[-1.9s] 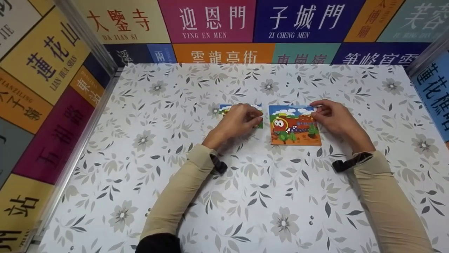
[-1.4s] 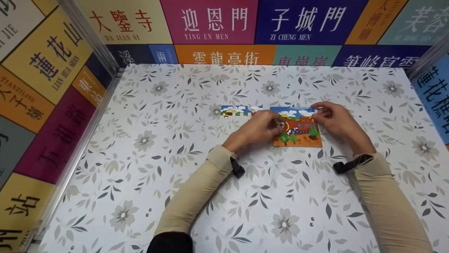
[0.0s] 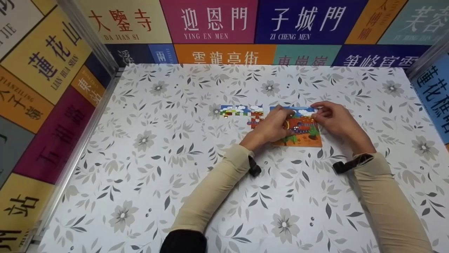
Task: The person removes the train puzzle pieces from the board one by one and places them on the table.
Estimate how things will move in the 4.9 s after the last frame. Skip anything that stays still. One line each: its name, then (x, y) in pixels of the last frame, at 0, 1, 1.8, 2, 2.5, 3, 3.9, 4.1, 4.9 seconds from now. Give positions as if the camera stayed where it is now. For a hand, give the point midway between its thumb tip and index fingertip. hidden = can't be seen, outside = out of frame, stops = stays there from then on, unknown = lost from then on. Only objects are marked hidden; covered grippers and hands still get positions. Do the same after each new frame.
red train body puzzle piece: (295, 126) (290, 125) (281, 123) (277, 121) (259, 116) (247, 117) (240, 124) stops
left hand: (299, 120) (295, 118) (284, 120) (280, 116) (262, 111) (249, 112) (244, 122) (244, 122) (252, 121)

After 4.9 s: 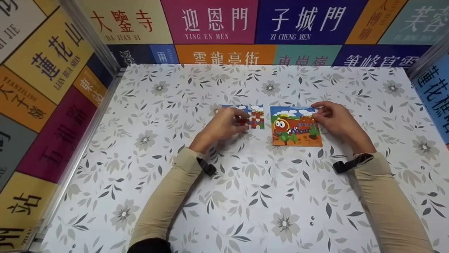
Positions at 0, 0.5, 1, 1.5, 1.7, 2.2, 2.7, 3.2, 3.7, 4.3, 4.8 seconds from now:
left hand: (253, 120) (276, 124) (292, 126) (292, 126) (291, 125) stops

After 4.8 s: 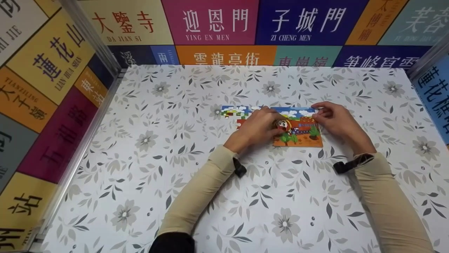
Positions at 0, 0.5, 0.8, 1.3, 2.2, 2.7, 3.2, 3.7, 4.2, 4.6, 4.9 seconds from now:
train face puzzle piece: (282, 124) (275, 118) (263, 114) (243, 115) (227, 122) stops
left hand: (290, 124) (280, 115) (268, 112) (249, 112) (232, 120) (231, 123) (231, 125) (230, 123) (240, 119) (263, 126) (279, 131)

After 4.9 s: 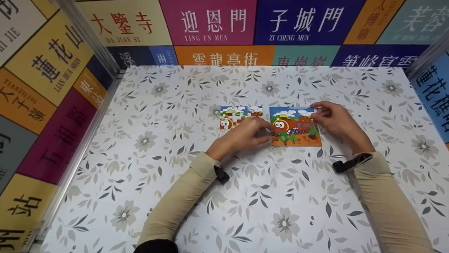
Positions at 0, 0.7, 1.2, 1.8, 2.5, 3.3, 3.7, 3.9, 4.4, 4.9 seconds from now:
cactus and sand corner puzzle piece: (313, 138) (313, 138) (313, 138) (313, 138) (313, 136) (312, 134) (299, 126) (288, 121) (266, 122) (259, 133)
left hand: (278, 131) (305, 134) (308, 134) (308, 134) (314, 132) (313, 127) (299, 122) (287, 118) (267, 118) (261, 128)

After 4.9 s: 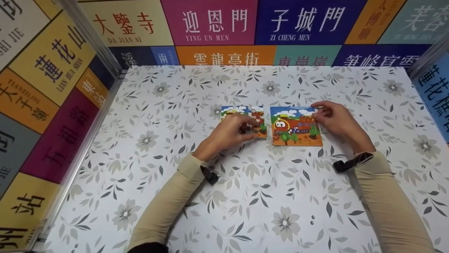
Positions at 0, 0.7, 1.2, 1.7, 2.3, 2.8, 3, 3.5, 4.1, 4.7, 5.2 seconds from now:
left hand: (261, 128) (261, 134) (263, 134) (270, 131) (290, 136) (300, 131) (300, 132) (301, 131) (300, 132) (304, 136) (303, 135)

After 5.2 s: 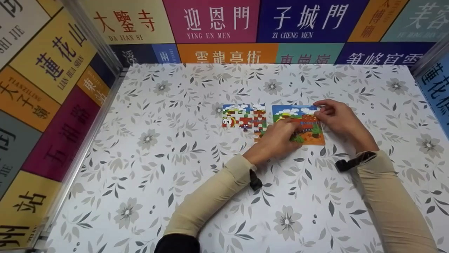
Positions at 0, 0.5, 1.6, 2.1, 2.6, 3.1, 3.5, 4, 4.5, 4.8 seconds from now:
orange sand and green plant edge puzzle piece: (301, 138) (301, 132) (266, 128) (250, 133) (245, 139) (246, 140) (246, 139) (244, 138) (245, 137) hidden
left hand: (305, 134) (303, 128) (273, 122) (258, 128) (249, 136) (250, 138) (250, 135) (248, 136) (259, 134) (276, 134)

